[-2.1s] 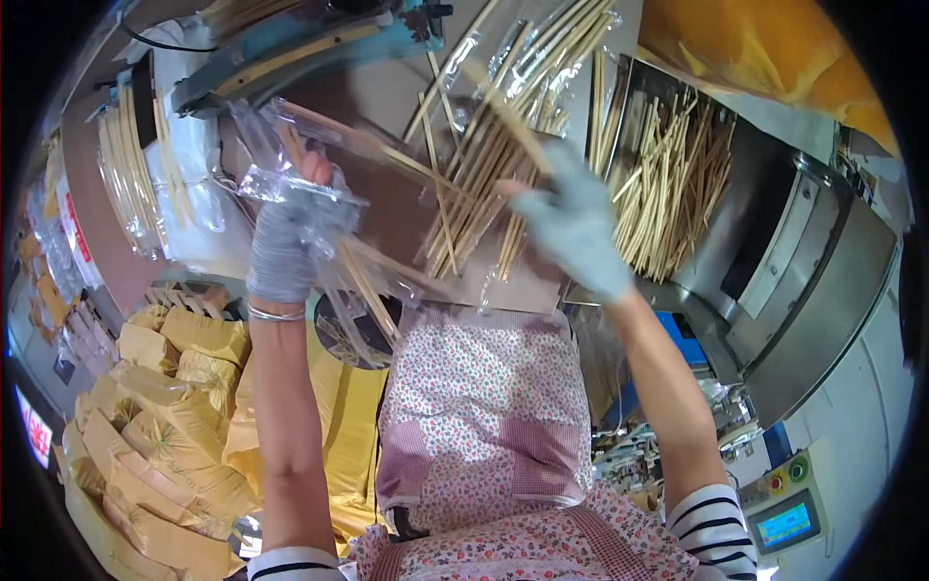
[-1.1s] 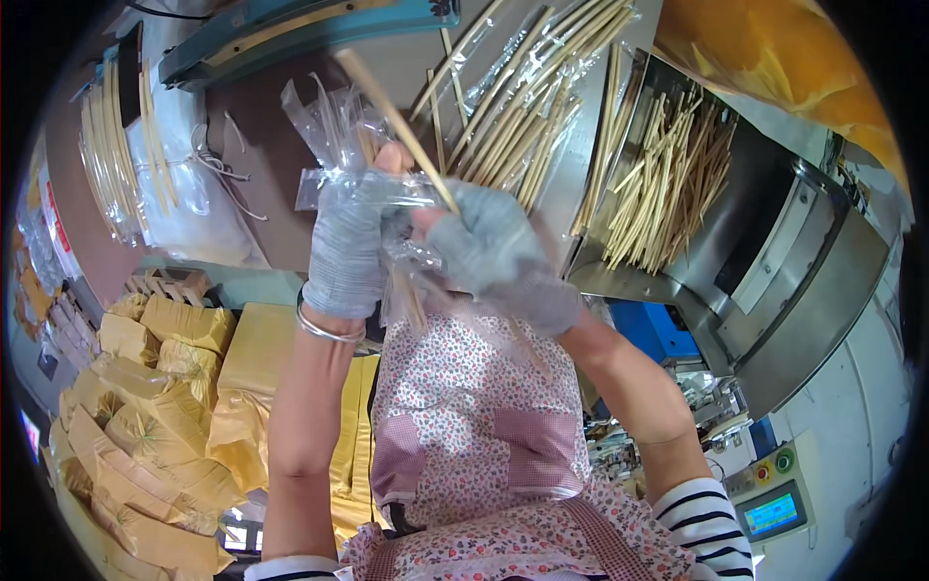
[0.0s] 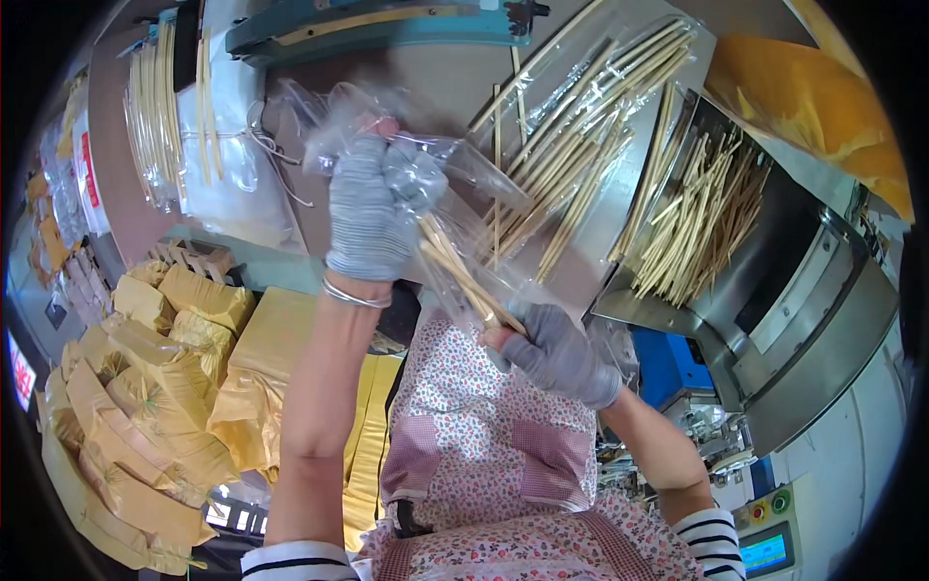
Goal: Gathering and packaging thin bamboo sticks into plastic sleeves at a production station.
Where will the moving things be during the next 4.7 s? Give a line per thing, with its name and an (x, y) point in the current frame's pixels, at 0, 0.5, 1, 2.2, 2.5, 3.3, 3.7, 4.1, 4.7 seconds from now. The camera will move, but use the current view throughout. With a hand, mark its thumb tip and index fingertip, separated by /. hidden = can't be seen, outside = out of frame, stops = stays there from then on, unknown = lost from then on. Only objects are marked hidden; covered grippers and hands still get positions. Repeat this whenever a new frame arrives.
bunch of clear plastic sleeves: (380, 142) (361, 182) (295, 216) (461, 83) (456, 86) (458, 91) (485, 163) (346, 195) (365, 265)
bunch of bare bamboo sticks: (501, 317) (554, 225) (733, 286) (678, 207) (694, 227) (728, 202) hidden hidden hidden
left hand: (379, 128)/(385, 140) (364, 185)/(372, 180) (296, 192)/(297, 179) (486, 96)/(457, 68) (483, 96)/(447, 84) (465, 127)/(460, 124) (508, 199)/(506, 200) (340, 210)/(341, 189) (392, 280)/(396, 273)
right hand: (490, 337)/(495, 346) (525, 284)/(494, 272) (731, 268)/(706, 256) (684, 206)/(655, 183) (715, 219)/(669, 186) (708, 198)/(717, 191) (595, 141)/(566, 142) (481, 147)/(509, 128) (391, 210)/(387, 216)

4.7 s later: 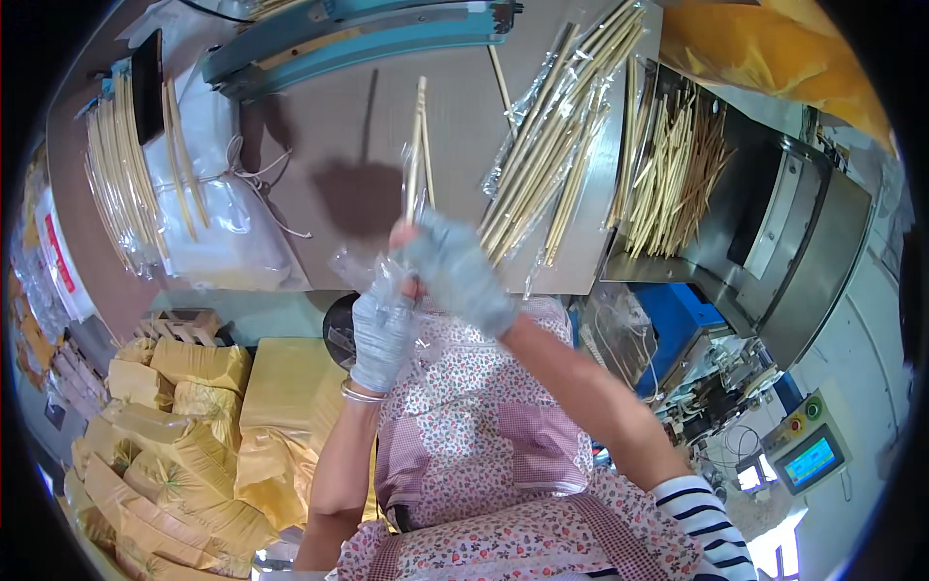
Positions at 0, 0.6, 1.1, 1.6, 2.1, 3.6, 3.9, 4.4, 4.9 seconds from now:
bunch of clear plastic sleeves: (383, 283) (331, 340) (301, 152) (358, 103) (379, 137) (481, 115) (494, 131) (522, 127) (524, 157)
bunch of bare bamboo sticks: (415, 167) (519, 135) (437, 190) (486, 147) (576, 154) (592, 176) (588, 173) (547, 203) (560, 255)
single bamboo stick: (428, 167) (428, 167) (434, 196) hidden hidden hidden hidden hidden hidden
left hand: (415, 291)/(415, 284) (328, 348)/(334, 345) (306, 125)/(313, 130) (288, 14)/(360, 24) (424, 140)/(419, 147) (521, 114)/(516, 116) (533, 137)/(527, 131) (569, 130)/(562, 134) (553, 154)/(561, 174)
right hand: (402, 221)/(397, 229) (507, 84)/(504, 88) (439, 135)/(455, 119) (465, 120)/(479, 122) (584, 113)/(567, 106) (567, 186)/(542, 193) (564, 176)/(544, 187) (543, 210)/(537, 191) (549, 260)/(542, 236)

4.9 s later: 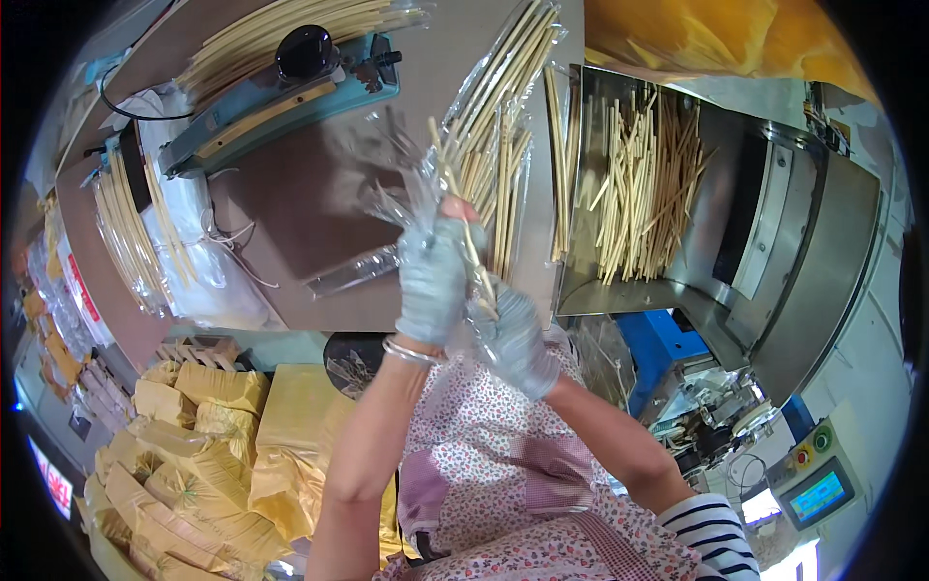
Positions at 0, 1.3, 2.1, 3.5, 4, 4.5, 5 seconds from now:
bunch of clear plastic sleeves: (418, 211) (439, 284) (443, 253) (450, 285) (427, 284) (367, 319) (423, 328)
bunch of bare bamboo sticks: (488, 298) (527, 203) (536, 198) (589, 141) (636, 148) hidden (672, 230)
single bamboo stick: (462, 218) (472, 264) (477, 255) (519, 191) (557, 175) hidden hidden
left hand: (447, 202)/(465, 220) (456, 261)/(482, 293) (455, 230)/(488, 264) (455, 285)/(463, 325) (445, 278)/(456, 303) (427, 306)/(436, 343) (535, 358)/(520, 376)
right hand: (475, 304)/(469, 280) (480, 204)/(483, 207) (489, 206)/(482, 225) (533, 120)/(556, 134) (609, 114)/(571, 106) unknown

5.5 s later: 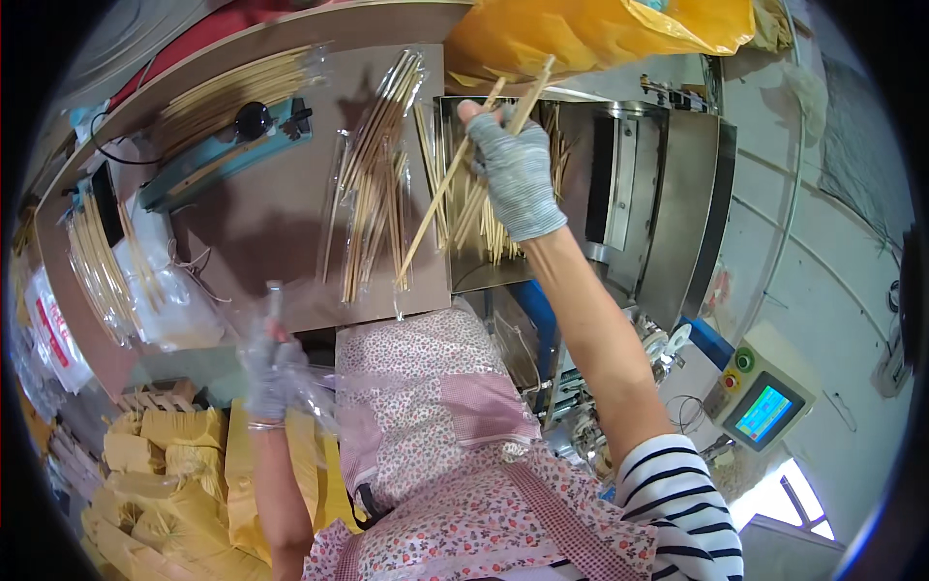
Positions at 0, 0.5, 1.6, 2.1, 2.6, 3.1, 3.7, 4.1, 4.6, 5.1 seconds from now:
bunch of clear plastic sleeves: (279, 349) (311, 215) (325, 294) (265, 310) (322, 225) (319, 210) (362, 286) (358, 312) (282, 305) (294, 271)
bunch of bare bamboo sticks: (501, 153) (424, 204) (434, 236) (441, 217) (388, 251) (403, 312) (407, 221) (458, 203) (410, 265) (369, 323)
left hand: (278, 324)/(287, 333) (320, 219)/(317, 205) (358, 286)/(362, 283) (293, 302)/(293, 299) (342, 218)/(349, 217) (346, 207)/(352, 207) (388, 285)/(390, 292) (388, 338)/(392, 318) (285, 290)/(289, 297) (318, 280)/(310, 267)
right hand: (474, 106)/(486, 125) (398, 194)/(412, 187) (396, 253)/(387, 255) (417, 210)/(427, 211) (379, 255)/(383, 252) (389, 316)/(387, 309) (383, 214)/(381, 222) (475, 150)/(460, 158) (395, 257)/(414, 253) (367, 336)/(378, 319)

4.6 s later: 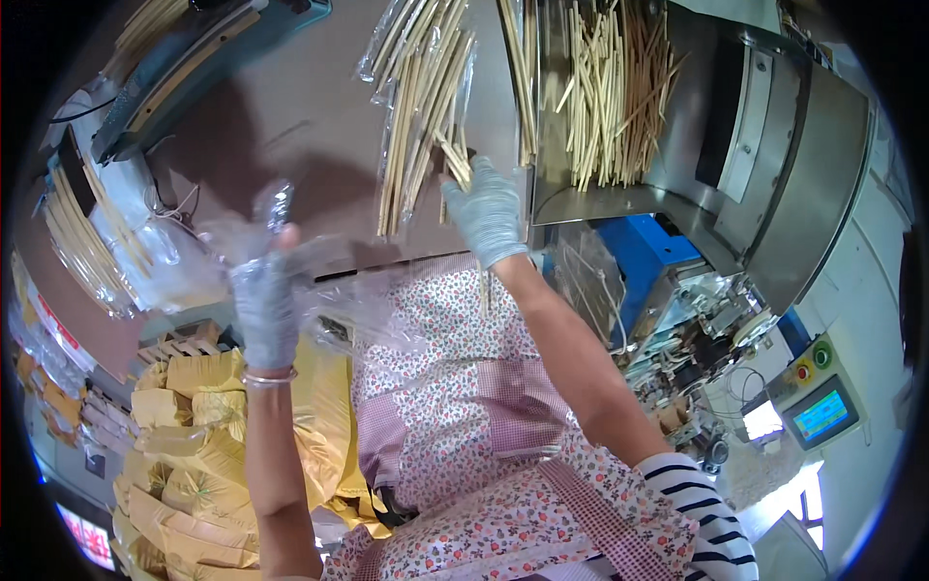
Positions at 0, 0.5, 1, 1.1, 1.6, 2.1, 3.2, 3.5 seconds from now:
bunch of clear plastic sleeves: (287, 261) (300, 211) (278, 199) (300, 207) (296, 219) (237, 241) (320, 262) (300, 285)
bunch of bare bamboo sticks: (467, 189) (411, 284) (534, 216) (486, 190) (381, 172) (569, 252) (407, 213) (459, 227)
left hand: (289, 240)/(297, 248) (337, 220)/(325, 202) (294, 213)/(285, 201) (307, 217)/(298, 206) (311, 234)/(310, 217) (251, 220)/(255, 212) (342, 246)/(357, 253) (311, 291)/(323, 284)
right hand: (447, 179)/(472, 173) (415, 297)/(430, 270) (472, 176)/(496, 148) (471, 151)/(468, 138) (348, 167)/(351, 166) (576, 216)/(560, 216) (394, 212)/(400, 206) (405, 198)/(430, 190)

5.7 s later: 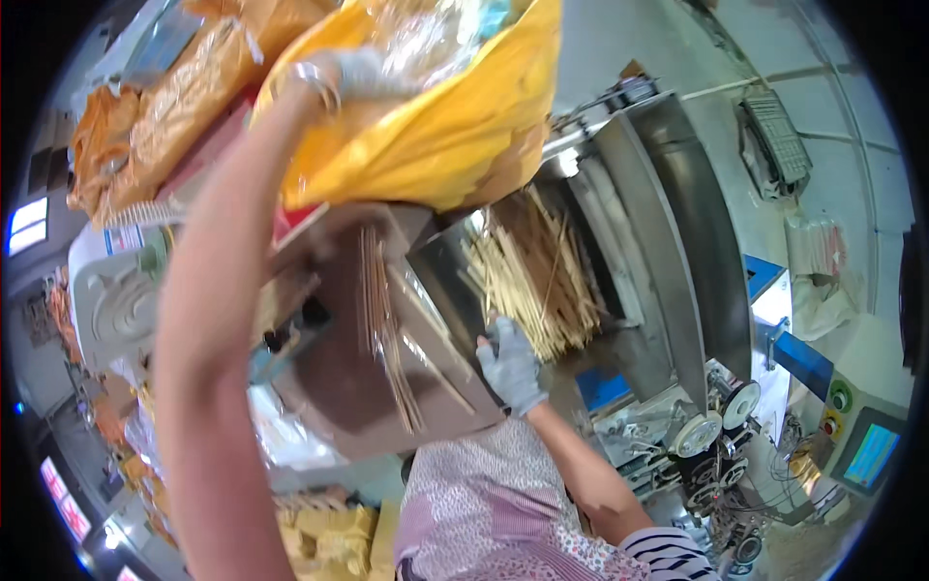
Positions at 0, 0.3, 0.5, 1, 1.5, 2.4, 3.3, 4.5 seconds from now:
plastic-wrapped pair of bamboo sticks: hidden (445, 286) (460, 280) (445, 310) (407, 359) (420, 389) (506, 374) hidden
plastic-wrapped pair of bamboo sticks: hidden hidden hidden hidden (400, 351) (421, 366) (395, 336) (465, 358)
right hand: (513, 337)/(527, 315) (476, 320)/(480, 299) (466, 331)/(477, 302) (471, 340)/(474, 327) (426, 401)/(426, 403) (459, 415)/(459, 412) (569, 424)/(568, 420) (435, 382)/(441, 372)

